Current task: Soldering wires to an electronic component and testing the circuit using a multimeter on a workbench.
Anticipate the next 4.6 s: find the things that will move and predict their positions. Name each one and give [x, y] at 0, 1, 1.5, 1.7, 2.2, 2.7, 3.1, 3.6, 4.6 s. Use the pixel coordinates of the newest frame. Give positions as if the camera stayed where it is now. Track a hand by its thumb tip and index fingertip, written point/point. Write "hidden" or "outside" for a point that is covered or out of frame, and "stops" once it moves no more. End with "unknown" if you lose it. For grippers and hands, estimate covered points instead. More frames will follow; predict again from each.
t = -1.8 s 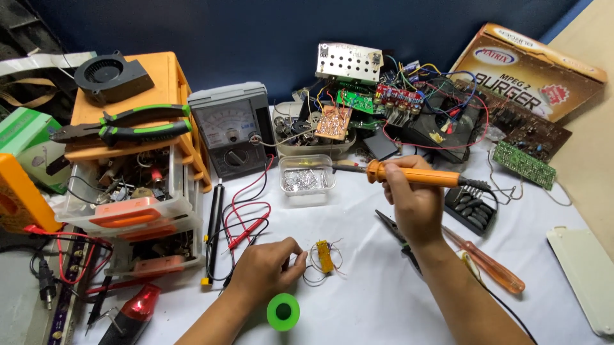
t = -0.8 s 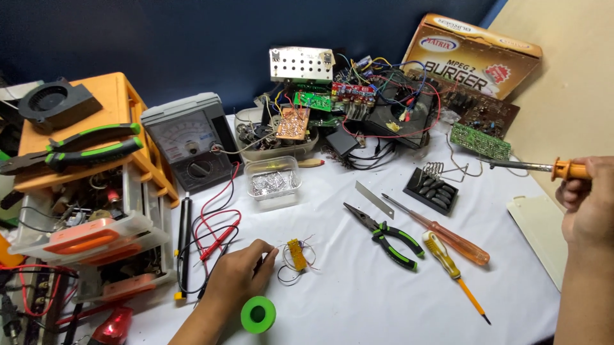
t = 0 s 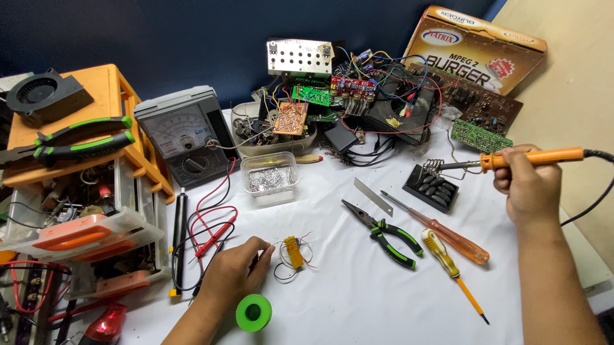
orange soldering iron: [513, 159] [489, 173] [489, 173] [489, 173] [489, 173] [489, 173] [489, 173] [493, 173] [411, 224]
left hand: [271, 253]/[263, 253] [269, 252]/[261, 251] [261, 246]/[259, 244] [261, 247]/[259, 244] [263, 247]/[261, 245] [265, 249]/[262, 246] [267, 250]/[262, 250] stops
right hand: [508, 153]/[507, 157] [498, 225]/[489, 242] [306, 270]/[295, 226] [296, 276]/[287, 228] [288, 268]/[285, 234] [305, 262]/[303, 227] [519, 215]/[523, 226] [505, 163]/[498, 167] [419, 218]/[412, 214]

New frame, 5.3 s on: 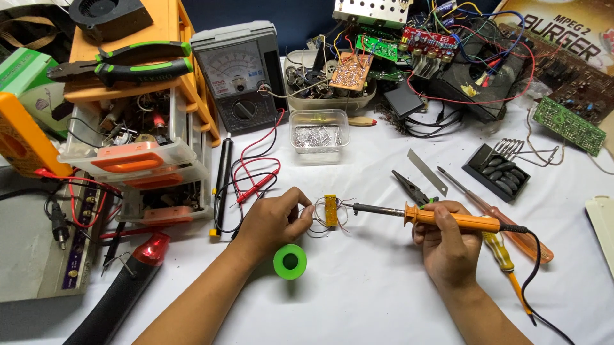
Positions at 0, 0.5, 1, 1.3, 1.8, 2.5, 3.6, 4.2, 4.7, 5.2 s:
orange soldering iron: [432, 218] [427, 217] [422, 218] [421, 218] stops
right hand: [441, 208]/[430, 211] [435, 209]/[421, 210] [428, 208]/[415, 211] stops

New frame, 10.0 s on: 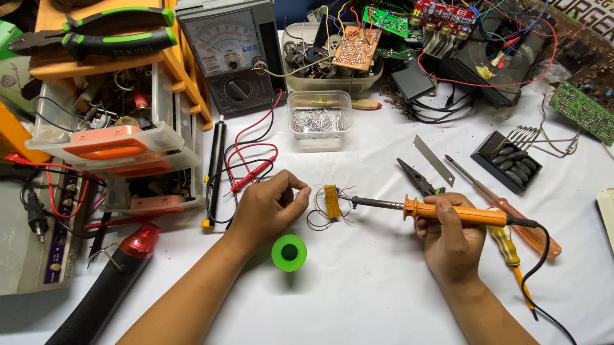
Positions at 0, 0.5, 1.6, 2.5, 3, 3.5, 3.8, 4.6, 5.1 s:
orange soldering iron: [433, 211] [435, 212] [431, 212] [431, 212] [432, 212] [432, 213] [432, 213] [484, 207] outside
left hand: [305, 193]/[301, 191] [317, 206]/[313, 205] [319, 205]/[312, 205] [317, 202]/[312, 200] [315, 199]/[309, 198] [311, 200]/[305, 198] [310, 198]/[304, 198] [311, 201]/[297, 204] [307, 203]/[294, 206]
right hand: [442, 199]/[426, 206] [442, 200]/[426, 206] [437, 201]/[423, 208] [438, 201]/[423, 207] [439, 201]/[423, 207] [438, 202]/[423, 208] [438, 201]/[423, 208] [495, 199]/[484, 198] outside

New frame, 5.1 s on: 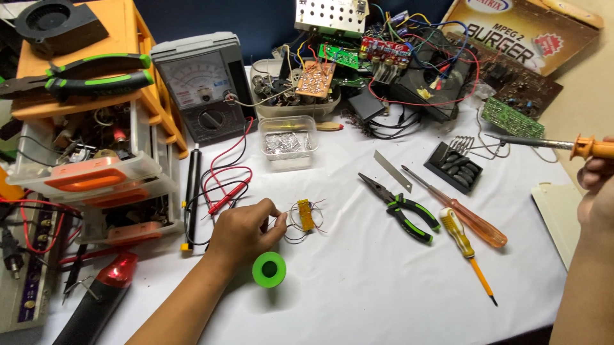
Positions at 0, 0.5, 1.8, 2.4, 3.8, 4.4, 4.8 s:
orange soldering iron: [590, 149] [551, 145] [516, 150] stops
green solder wire spool: [269, 269] [269, 269] [272, 271] [223, 247] [165, 336] stops
red multimeter probe: [227, 197] [227, 197] [227, 197] [227, 197] hidden [222, 183] [216, 178]
black multimeter probe: [215, 234] [215, 234] [215, 234] hidden hidden [191, 274] [186, 233]
left hand: [282, 217]/[270, 220] [280, 217]/[270, 218] [299, 305]/[288, 258] [228, 260]/[235, 231] [226, 199]/[229, 196] [215, 198]/[233, 203] [196, 214]/[212, 184]
right hand: outside/[605, 145] [573, 129]/[569, 139] [551, 196]/[542, 225] [440, 259]/[436, 255] [343, 289]/[341, 277] [229, 210]/[224, 208] [197, 168]/[203, 190]

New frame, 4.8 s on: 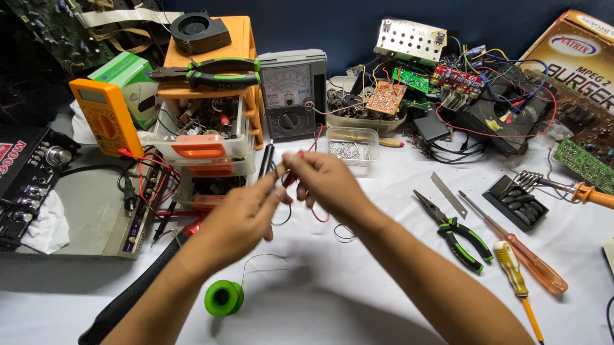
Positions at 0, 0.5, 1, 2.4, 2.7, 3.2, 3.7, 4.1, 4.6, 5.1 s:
red multimeter probe: [292, 169] [436, 104] [421, 187] [402, 197] [402, 197] [403, 198] [402, 200] [401, 200] [397, 203] [396, 204]
black multimeter probe: [268, 206] [253, 175] [336, 188] [340, 183] [339, 185] stops
left hand: [283, 189]/[295, 170] [248, 157]/[260, 139] [338, 190]/[340, 179] [344, 189]/[343, 185] stops
right hand: [285, 155]/[284, 175] [439, 95]/[434, 89] [437, 178]/[426, 176] [394, 201]/[394, 195] [394, 200]/[393, 195] [394, 203]/[393, 196] [392, 203]/[391, 198] [391, 203]/[391, 199] [385, 209]/[385, 206] [384, 210]/[384, 205]

